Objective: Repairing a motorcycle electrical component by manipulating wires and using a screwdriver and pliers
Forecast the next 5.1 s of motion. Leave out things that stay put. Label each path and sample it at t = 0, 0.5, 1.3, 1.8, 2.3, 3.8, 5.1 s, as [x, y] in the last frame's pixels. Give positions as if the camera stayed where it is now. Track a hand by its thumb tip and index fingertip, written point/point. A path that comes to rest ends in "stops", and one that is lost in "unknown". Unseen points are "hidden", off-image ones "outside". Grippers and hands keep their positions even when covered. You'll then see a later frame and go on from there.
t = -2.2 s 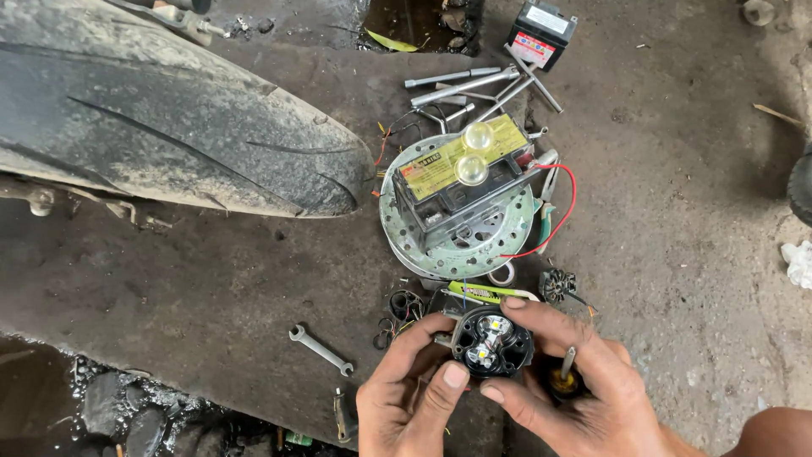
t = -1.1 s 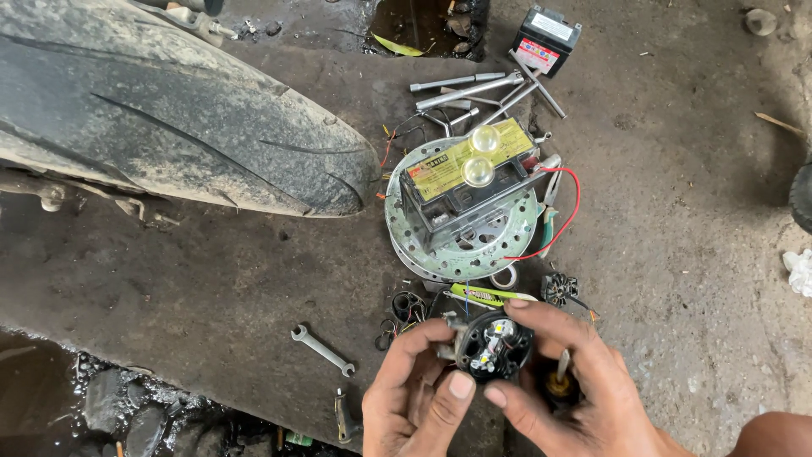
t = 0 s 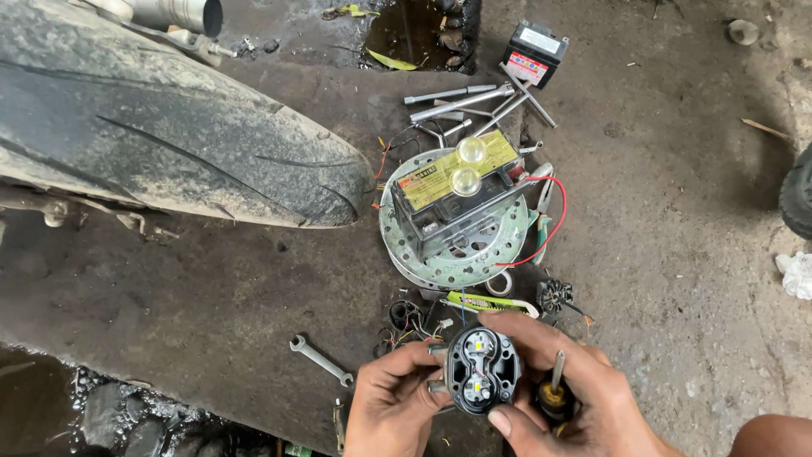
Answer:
black twin-LED lamp housing: [481, 369] [473, 376] [482, 368] [492, 383] [492, 376] [459, 360] [456, 366]
short yellow-black screwdriver: [553, 394] [548, 400] [558, 395] [549, 385] [550, 379] [552, 368] [558, 382]
left hand: [455, 388]/[452, 359] [444, 372]/[456, 359] [454, 396]/[435, 333] [462, 394]/[459, 371] [480, 400]/[478, 398] [458, 381]/[431, 326] [449, 418]/[446, 315]
right hand: [491, 410]/[482, 325] [490, 415]/[475, 332] [502, 413]/[500, 331] [494, 391]/[492, 322] [506, 396]/[478, 323] [498, 362]/[490, 355] [492, 380]/[486, 348]

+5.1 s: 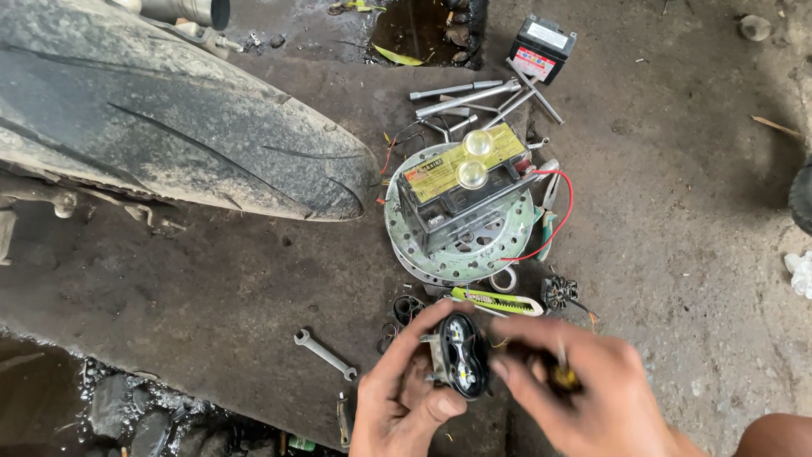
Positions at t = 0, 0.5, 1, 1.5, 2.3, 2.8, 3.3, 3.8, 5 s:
black twin-LED lamp housing: hidden [488, 358] [500, 360] [489, 365] [473, 366] [476, 378] [478, 385] [485, 386] [465, 384]
short yellow-black screwdriver: [563, 374] [523, 452] [520, 452] [512, 451] [532, 445] [583, 404] [589, 373] [590, 377] [574, 367]
left hand: [455, 406]/[452, 306] [465, 398]/[473, 322] [465, 388]/[488, 333] [463, 382]/[487, 333] [449, 380]/[479, 333] [431, 376]/[477, 350] [425, 361]/[469, 341] [429, 366]/[477, 355] [426, 372]/[481, 339]
right hand: [497, 371]/[491, 340] [499, 423]/[490, 392] [499, 395]/[492, 391] [488, 399]/[486, 390] [489, 402]/[480, 382] [518, 373]/[509, 353] [520, 363]/[510, 354] [523, 367]/[511, 354] [516, 356]/[504, 354]

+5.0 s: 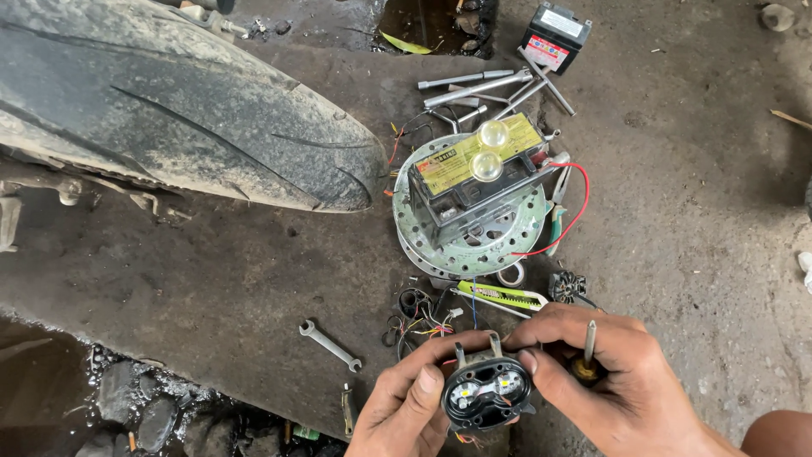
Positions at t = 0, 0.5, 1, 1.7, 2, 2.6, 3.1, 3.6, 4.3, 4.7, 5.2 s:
black twin-LED lamp housing: [487, 392] [487, 385] [384, 315] [382, 322] [362, 323] stops
black finned lamp with round lens: [567, 287] [567, 287] [567, 287] [566, 287] [560, 297] [466, 374] [467, 385] [471, 376] [411, 350] [398, 347] [395, 350]
short yellow-black screwdriver: [585, 367] [581, 366] [665, 312] [581, 282] [569, 292] [571, 363] [575, 363] [576, 373] [592, 314] [469, 423] [466, 418]
left hand: [433, 369]/[489, 335] [434, 366]/[465, 342] [374, 311]/[378, 299] [374, 327]/[363, 317] [386, 332]/[360, 306] [488, 409]/[473, 342] [499, 431]/[477, 341] [506, 414]/[454, 339] [421, 397]/[412, 304] [353, 349]/[412, 290] [375, 333]/[422, 324]
right hand: [525, 354]/[512, 351] [525, 362]/[505, 357] [633, 264]/[602, 262] [577, 302]/[606, 301] [573, 306]/[591, 305] [513, 375]/[500, 380] [525, 374]/[495, 379] [514, 397]/[536, 409] [588, 316]/[557, 261] [496, 427]/[437, 385] [484, 418]/[435, 390]

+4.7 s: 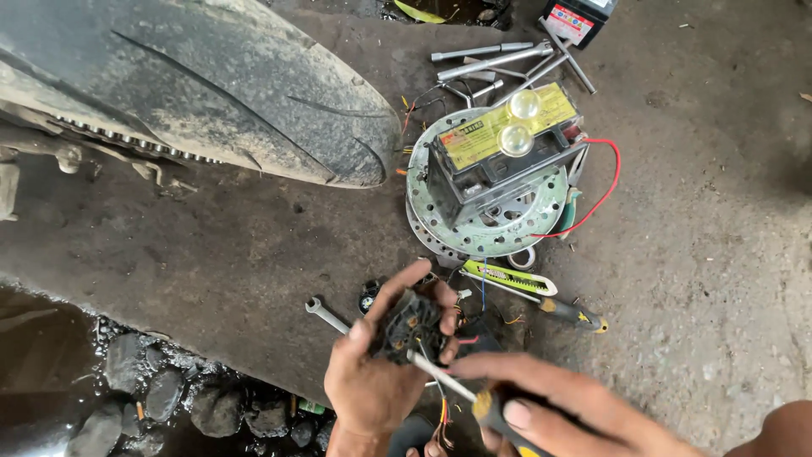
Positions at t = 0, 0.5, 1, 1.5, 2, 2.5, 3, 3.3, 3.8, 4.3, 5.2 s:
black finned lamp with round lens: [411, 326] [408, 330] [407, 337] [412, 321] [422, 310] [431, 310] [456, 313] [462, 323] [463, 318] [465, 327] [471, 349]
short yellow-black screwdriver: [486, 405] [481, 399] [483, 401] [484, 397] [489, 353] [503, 340] [520, 342] [508, 337] [506, 335] [500, 340] [497, 328]
left hand: [367, 328]/[427, 269] [389, 312]/[436, 304] [393, 324]/[436, 318] [403, 312]/[446, 303] [410, 295]/[442, 292] [421, 296]/[443, 280] [464, 341]/[464, 288] [466, 352]/[473, 291] [469, 347]/[469, 286] [471, 338]/[473, 295] [460, 309]/[482, 315]
right hand: [516, 410]/[453, 366] [500, 400]/[448, 370] [498, 395]/[454, 382] [497, 393]/[458, 369] [480, 366]/[498, 330] [498, 358]/[492, 319] [519, 360]/[502, 344] [505, 344]/[509, 341] [501, 346]/[509, 340] [502, 346]/[525, 335] [501, 337]/[522, 329]

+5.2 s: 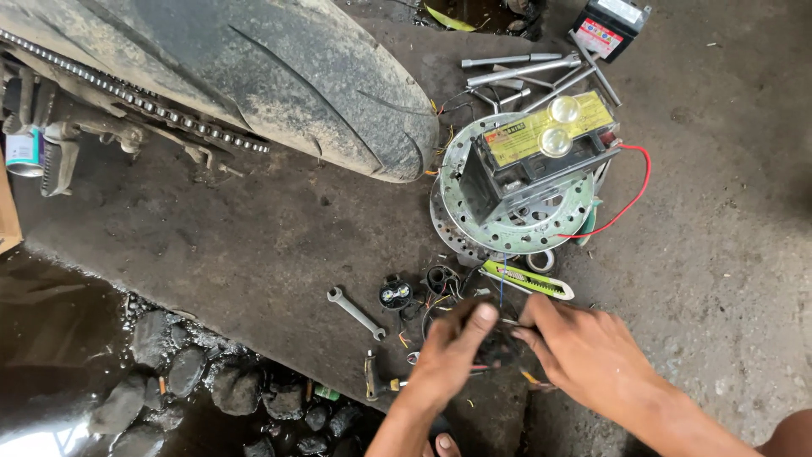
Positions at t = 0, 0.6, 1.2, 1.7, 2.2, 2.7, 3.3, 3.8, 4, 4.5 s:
black finned lamp with round lens: [492, 343] [424, 312] [431, 315] [435, 312] [425, 310] [446, 271] [390, 297] [400, 304] [405, 305] [412, 308]
short yellow-black screwdriver: [518, 325] [500, 368] [499, 372] [477, 338] [488, 367] [496, 343] [499, 361] [489, 361] [488, 357] [478, 357]
left hand: [486, 302]/[504, 311] [403, 299]/[447, 278] [421, 310]/[459, 282] [424, 308]/[458, 286] [411, 300]/[447, 278] [437, 269]/[463, 251] [354, 275]/[404, 267] [372, 288]/[402, 276] [381, 297]/[417, 277] [392, 308]/[435, 283]
right hand: [521, 333]/[542, 327] [500, 378]/[466, 326] [509, 366]/[461, 328] [489, 368]/[469, 332] [516, 356]/[463, 333] [516, 345]/[481, 310] [517, 375]/[477, 323] [509, 377]/[472, 338] [508, 371]/[470, 334] [492, 361]/[460, 335]

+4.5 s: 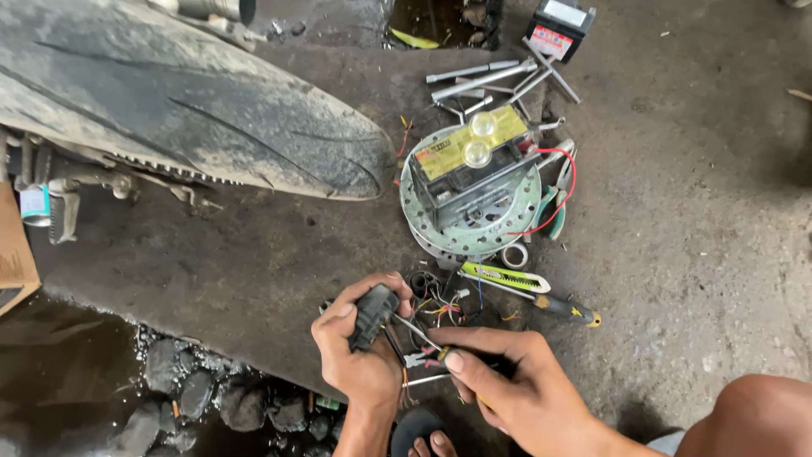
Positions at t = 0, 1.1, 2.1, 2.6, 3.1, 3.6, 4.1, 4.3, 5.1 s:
black finned lamp with round lens: [373, 315] [409, 320] [444, 301] [368, 296] [362, 320] [345, 325] [337, 324] [338, 323] [318, 318]
short yellow-black screwdriver: [452, 355] [480, 336] [504, 343] [538, 287] [467, 337] [450, 306] stops
long screwdriver with worn black-yellow handle: [542, 301] [542, 301] [542, 301] [542, 301] [542, 301] [539, 296] [547, 340] [494, 369] [480, 387]
left hand: [353, 316]/[395, 290] [358, 292]/[420, 279] [456, 329]/[431, 270] [352, 317]/[357, 266] [333, 303]/[370, 293] [316, 316]/[362, 283] [307, 298]/[359, 278] [317, 304]/[361, 279] [301, 306]/[336, 280]
right hand: [452, 357]/[426, 336] [447, 371]/[456, 322] [484, 313]/[476, 320] [526, 265]/[501, 260] [478, 351]/[460, 326] [535, 320]/[543, 304] [566, 361]/[528, 316] [519, 395]/[480, 340] [499, 411]/[466, 359]

